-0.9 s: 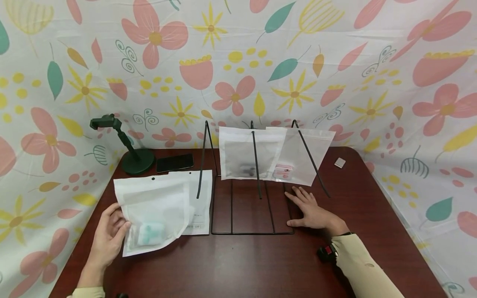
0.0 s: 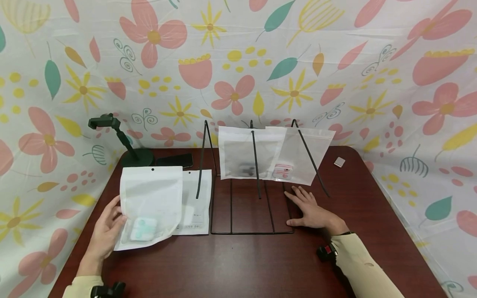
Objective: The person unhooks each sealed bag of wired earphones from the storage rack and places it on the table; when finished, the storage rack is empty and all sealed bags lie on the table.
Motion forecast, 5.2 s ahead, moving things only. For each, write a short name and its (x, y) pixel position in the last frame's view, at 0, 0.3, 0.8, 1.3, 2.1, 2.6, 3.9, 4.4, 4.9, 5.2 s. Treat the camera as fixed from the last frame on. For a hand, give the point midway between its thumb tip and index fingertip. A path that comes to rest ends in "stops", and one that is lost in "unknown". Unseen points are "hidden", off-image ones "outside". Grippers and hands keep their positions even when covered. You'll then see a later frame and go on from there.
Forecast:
white sealed bag with teal earphones: (150, 207) (150, 207) (150, 213) (151, 215) stops
left hand: (131, 207) (132, 206) (134, 210) (134, 211) (136, 213) (137, 216) (137, 218) (143, 212) (154, 200) (163, 194)

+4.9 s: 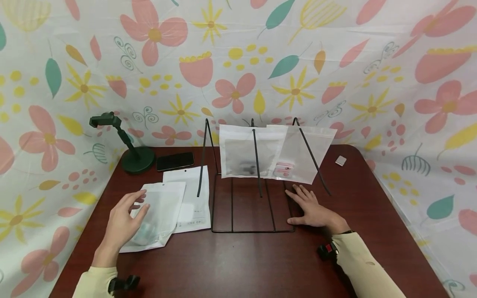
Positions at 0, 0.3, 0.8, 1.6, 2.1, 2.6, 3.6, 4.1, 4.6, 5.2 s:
left hand: (155, 199) (164, 193) (183, 188) (204, 178) (213, 173) (220, 170) (226, 164) (229, 162) (232, 160) (233, 161)

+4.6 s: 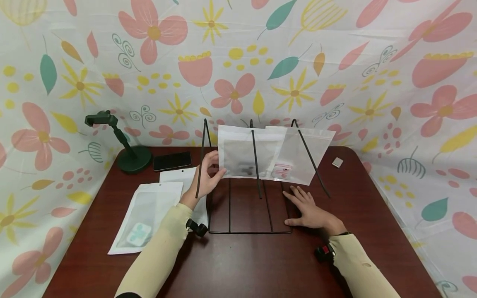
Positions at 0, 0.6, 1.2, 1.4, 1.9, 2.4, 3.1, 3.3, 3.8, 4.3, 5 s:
white sealed bag with black earphones: (250, 152) (250, 156) (248, 157) (249, 158) (248, 160) (249, 165) (251, 170) (251, 171) (252, 175) (253, 179) (253, 183)
left hand: (231, 161) (232, 162) (232, 166) (232, 166) (232, 169) (233, 174) (234, 180) (234, 182) (236, 187) (236, 191) (235, 194)

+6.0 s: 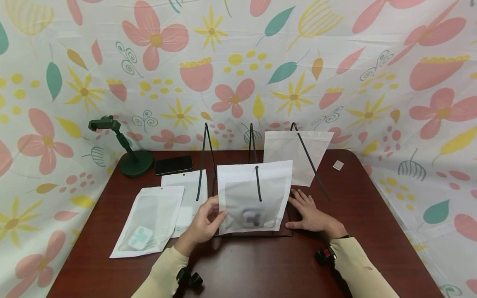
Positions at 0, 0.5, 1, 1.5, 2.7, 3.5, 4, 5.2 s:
white sealed bag with black earphones: (253, 197) (252, 202) (253, 208) (254, 211) (254, 225) (256, 231) (259, 240) (216, 234)
left hand: (235, 208) (235, 212) (235, 216) (235, 221) (234, 236) (233, 244) (232, 252) (191, 246)

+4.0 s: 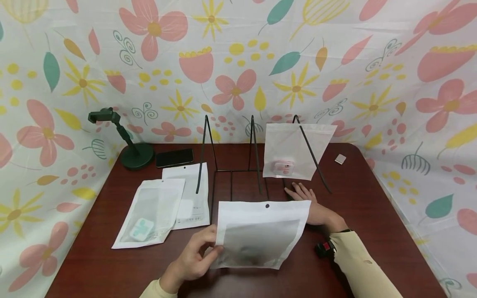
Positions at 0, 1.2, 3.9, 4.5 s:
white sealed bag with black earphones: (259, 234) (216, 228) (114, 205) (112, 207)
left hand: (232, 246) (191, 240) (93, 222) (89, 218)

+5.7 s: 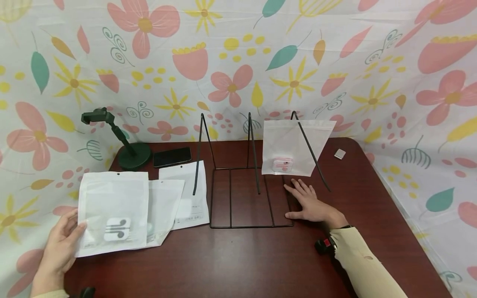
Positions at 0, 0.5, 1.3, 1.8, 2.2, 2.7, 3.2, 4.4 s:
left hand: (94, 215) (99, 214) (98, 217) (98, 219) (99, 220) (100, 221) (101, 222) (141, 207)

